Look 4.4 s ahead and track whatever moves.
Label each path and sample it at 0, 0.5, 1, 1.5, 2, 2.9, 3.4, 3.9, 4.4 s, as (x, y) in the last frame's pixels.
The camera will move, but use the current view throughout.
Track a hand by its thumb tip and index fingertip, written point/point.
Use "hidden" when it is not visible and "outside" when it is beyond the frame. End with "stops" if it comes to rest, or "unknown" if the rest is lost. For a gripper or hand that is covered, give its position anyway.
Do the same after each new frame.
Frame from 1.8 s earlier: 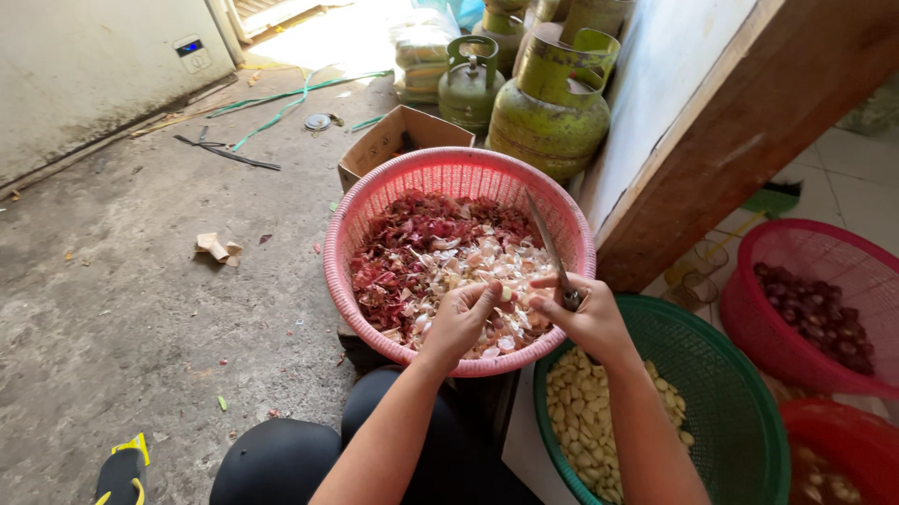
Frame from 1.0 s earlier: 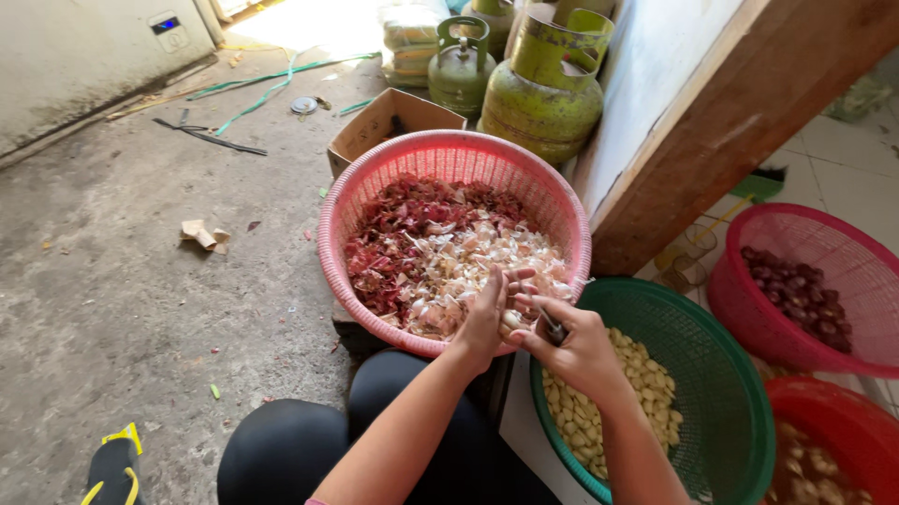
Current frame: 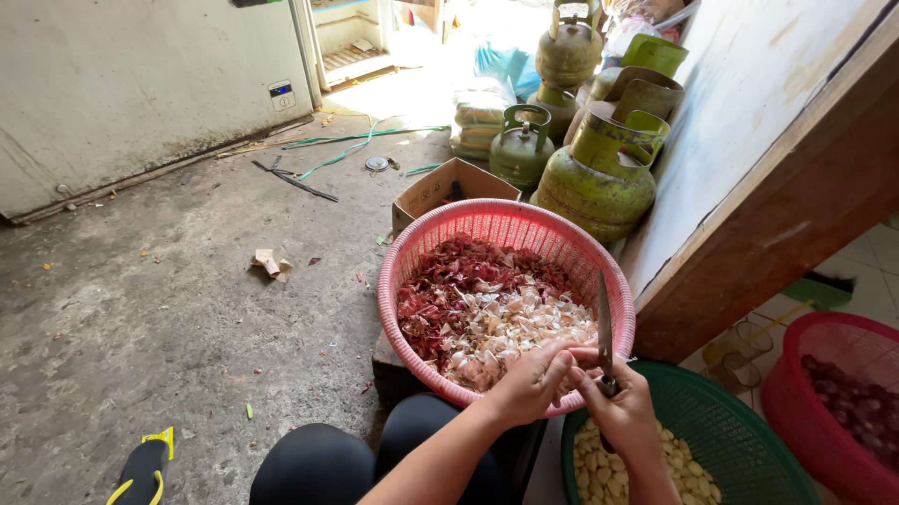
kitchen knife with dark brown handle: (605, 351) (616, 341) (632, 339) (557, 338) (553, 340) (620, 320) (551, 329) (551, 323) (572, 336)
handful of garlic cloves: (569, 368) (570, 365) (550, 356) (535, 344) (534, 347) (546, 349) (521, 338) (518, 340) (526, 340)
left hand: (570, 357)/(590, 353) (561, 373)/(589, 342) (573, 363)/(582, 330) (558, 342)/(557, 340) (554, 348)/(559, 348) (562, 356)/(570, 327) (549, 339)/(551, 323) (550, 336)/(548, 326) (556, 346)/(551, 334)
right hand: (573, 371)/(572, 353) (585, 359)/(576, 348) (601, 353)/(588, 344) (579, 368)/(575, 326) (569, 368)/(568, 341) (628, 336)/(614, 325) (566, 354)/(560, 314) (568, 349)/(553, 329) (590, 352)/(567, 345)

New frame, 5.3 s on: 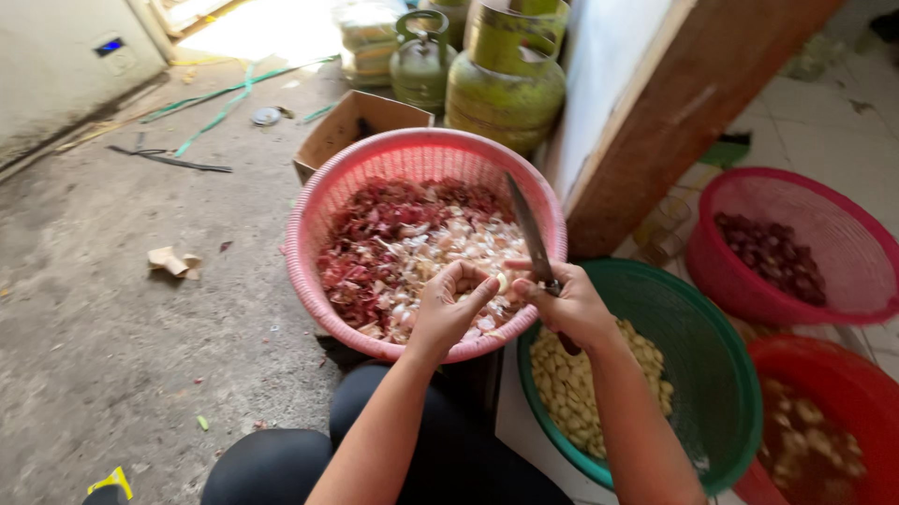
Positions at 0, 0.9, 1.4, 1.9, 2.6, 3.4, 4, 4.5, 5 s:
kitchen knife with dark brown handle: (539, 255) (548, 267) (530, 272) (543, 246) (476, 270) (481, 261) (499, 257) (487, 252) (468, 251)
handful of garlic cloves: (489, 283) (514, 296) (493, 280) (474, 287) (466, 282) (462, 275) (460, 276) (440, 267) (436, 267)
left hand: (493, 282)/(488, 284) (504, 291)/(528, 280) (497, 279)/(486, 275) (474, 267)/(479, 258) (470, 264)/(473, 263) (473, 261)/(476, 266) (486, 271)/(489, 265) (470, 260)/(464, 247) (467, 257)/(461, 249)
right hand: (519, 287)/(511, 273) (526, 293)/(525, 276) (507, 291)/(512, 273) (509, 282)/(513, 253) (496, 295)/(489, 250) (494, 276)/(488, 265) (521, 269)/(509, 273) (497, 265)/(491, 227) (487, 274)/(472, 250)

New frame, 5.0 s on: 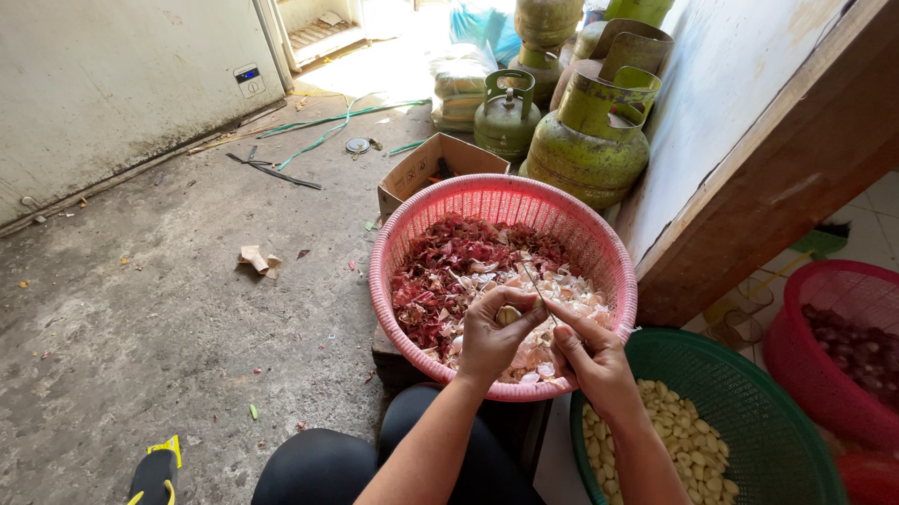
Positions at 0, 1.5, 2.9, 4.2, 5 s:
kitchen knife with dark brown handle: (544, 304) (598, 303) (615, 378) (555, 330) (596, 306)
handful of garlic cloves: (510, 314) (515, 322) (580, 361) (553, 347) (564, 332)
left hand: (541, 310)/(537, 301) (540, 313)/(536, 300) (571, 347)/(584, 351) (544, 327)/(558, 336) (543, 311)/(550, 325)
right hand: (560, 331)/(547, 305) (575, 318)/(578, 311) (578, 379)/(585, 341) (547, 360)/(563, 343) (560, 339)/(580, 330)

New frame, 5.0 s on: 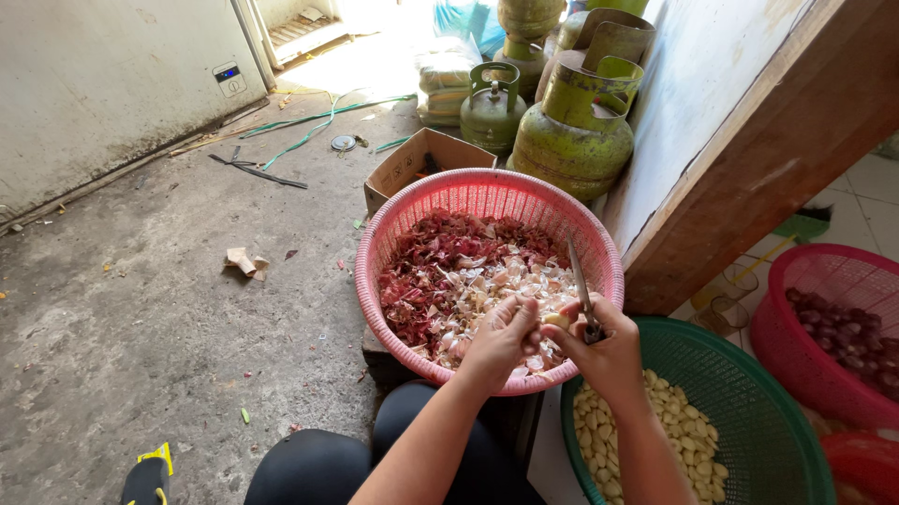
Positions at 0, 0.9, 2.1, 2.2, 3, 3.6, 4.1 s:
kitchen knife with dark brown handle: (583, 295) (580, 307) (559, 304) (531, 301) (526, 304) (559, 310) (567, 309)
handful of garlic cloves: (552, 321) (521, 319) (514, 307) (511, 307) (509, 313) (530, 318) (511, 313)
left hand: (531, 301)/(539, 315) (543, 312)/(548, 307) (524, 297)/(528, 294) (522, 301)/(524, 292) (525, 307)/(523, 307) (527, 308)/(536, 309) (537, 318)/(531, 303)
right hand: (548, 329)/(567, 318) (551, 322)/(562, 300) (560, 313)/(553, 281) (550, 326)/(544, 289) (539, 328)/(536, 303) (577, 327)/(556, 324) (577, 317)/(561, 293)

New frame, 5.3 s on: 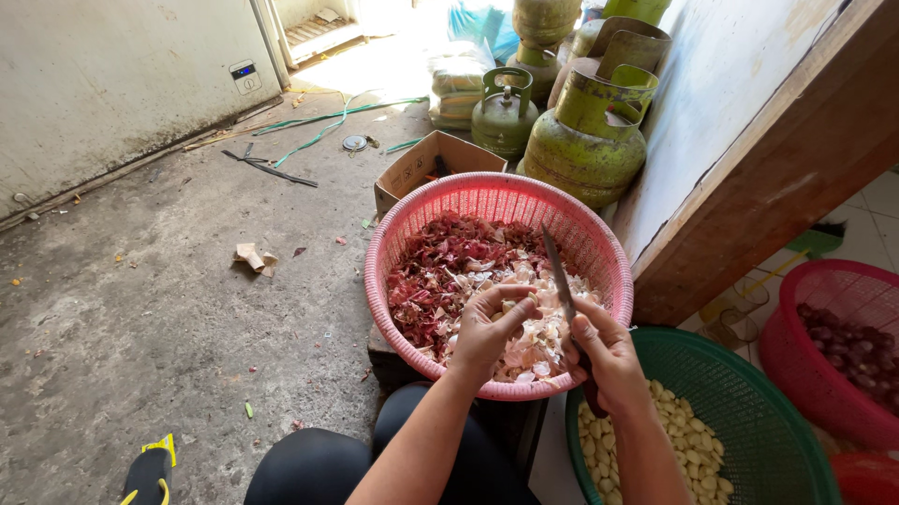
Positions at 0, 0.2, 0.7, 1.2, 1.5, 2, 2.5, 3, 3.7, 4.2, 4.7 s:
kitchen knife with dark brown handle: (567, 306) (581, 291) (590, 304) (690, 361) (617, 347) (600, 321) (618, 316) (542, 329) (535, 315) (541, 314) (561, 325)
handful of garlic cloves: (511, 306) (499, 301) (520, 323) (555, 357) (557, 335) (548, 338) (534, 315) (520, 319) (522, 331) (525, 324) (531, 327)
peeled garlic clove: (534, 297) (518, 289) (543, 317) (642, 387) hidden hidden hidden hidden hidden hidden hidden
left hand: (530, 305)/(533, 295) (516, 293)/(517, 283) (533, 311)/(537, 320) (557, 359)/(573, 346) (559, 341)/(570, 320) (565, 344)/(568, 331) (532, 311)/(540, 307) (524, 310)/(531, 294) (527, 312)/(526, 306) (539, 315)/(542, 316) (540, 331)/(531, 311)
right hand: (580, 320)/(562, 298) (588, 309)/(573, 288) (559, 330)/(559, 321) (655, 387)/(666, 361) (597, 381)/(598, 348) (571, 346)/(570, 340) (581, 330)/(575, 329) (526, 347)/(533, 331) (552, 342)/(551, 302) (555, 341)/(547, 316) (581, 337)/(556, 334)

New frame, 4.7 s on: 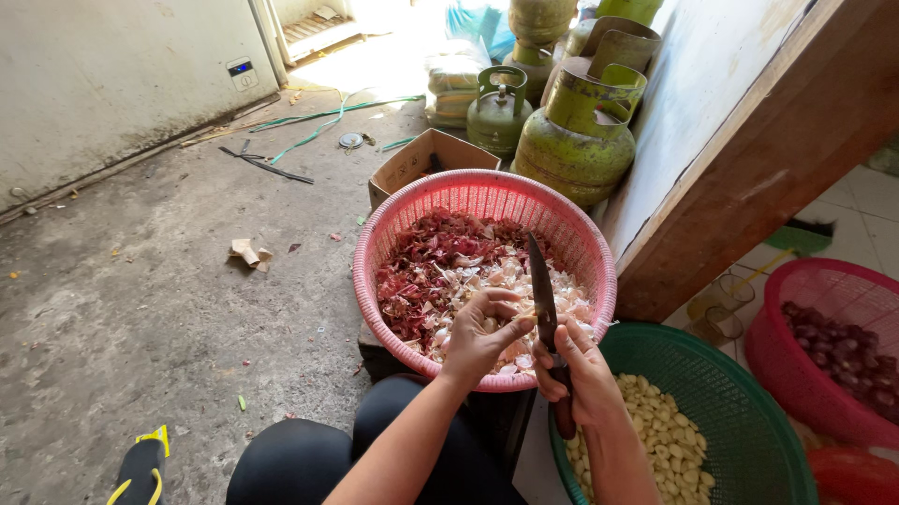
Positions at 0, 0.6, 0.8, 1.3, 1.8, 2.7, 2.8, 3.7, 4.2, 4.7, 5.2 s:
kitchen knife with dark brown handle: (545, 317) (531, 322) (537, 323) (558, 317) (565, 293) (558, 322) (566, 318) (552, 340) (544, 353) (590, 318) (527, 313)
handful of garlic cloves: (517, 320) (511, 320) (518, 322) (513, 318) (526, 326) (526, 324) (529, 323) (524, 346) (518, 331) (542, 331) (513, 324)
left hand: (525, 323)/(517, 304) (526, 329)/(525, 316) (527, 330)/(526, 318) (525, 327)/(526, 317) (530, 335)/(528, 323) (529, 328)/(528, 314) (533, 330)/(530, 317) (502, 301)/(542, 313) (484, 294)/(527, 300) (536, 328)/(539, 327) (527, 322)/(526, 315)
right hand: (564, 329)/(541, 326) (548, 339)/(530, 330) (555, 341)/(539, 330) (563, 314)/(552, 292) (546, 309)/(545, 295) (569, 322)/(550, 314) (579, 318)/(557, 307) (539, 368)/(550, 355) (521, 346)/(524, 341) (555, 332)/(556, 320) (547, 346)/(540, 310)

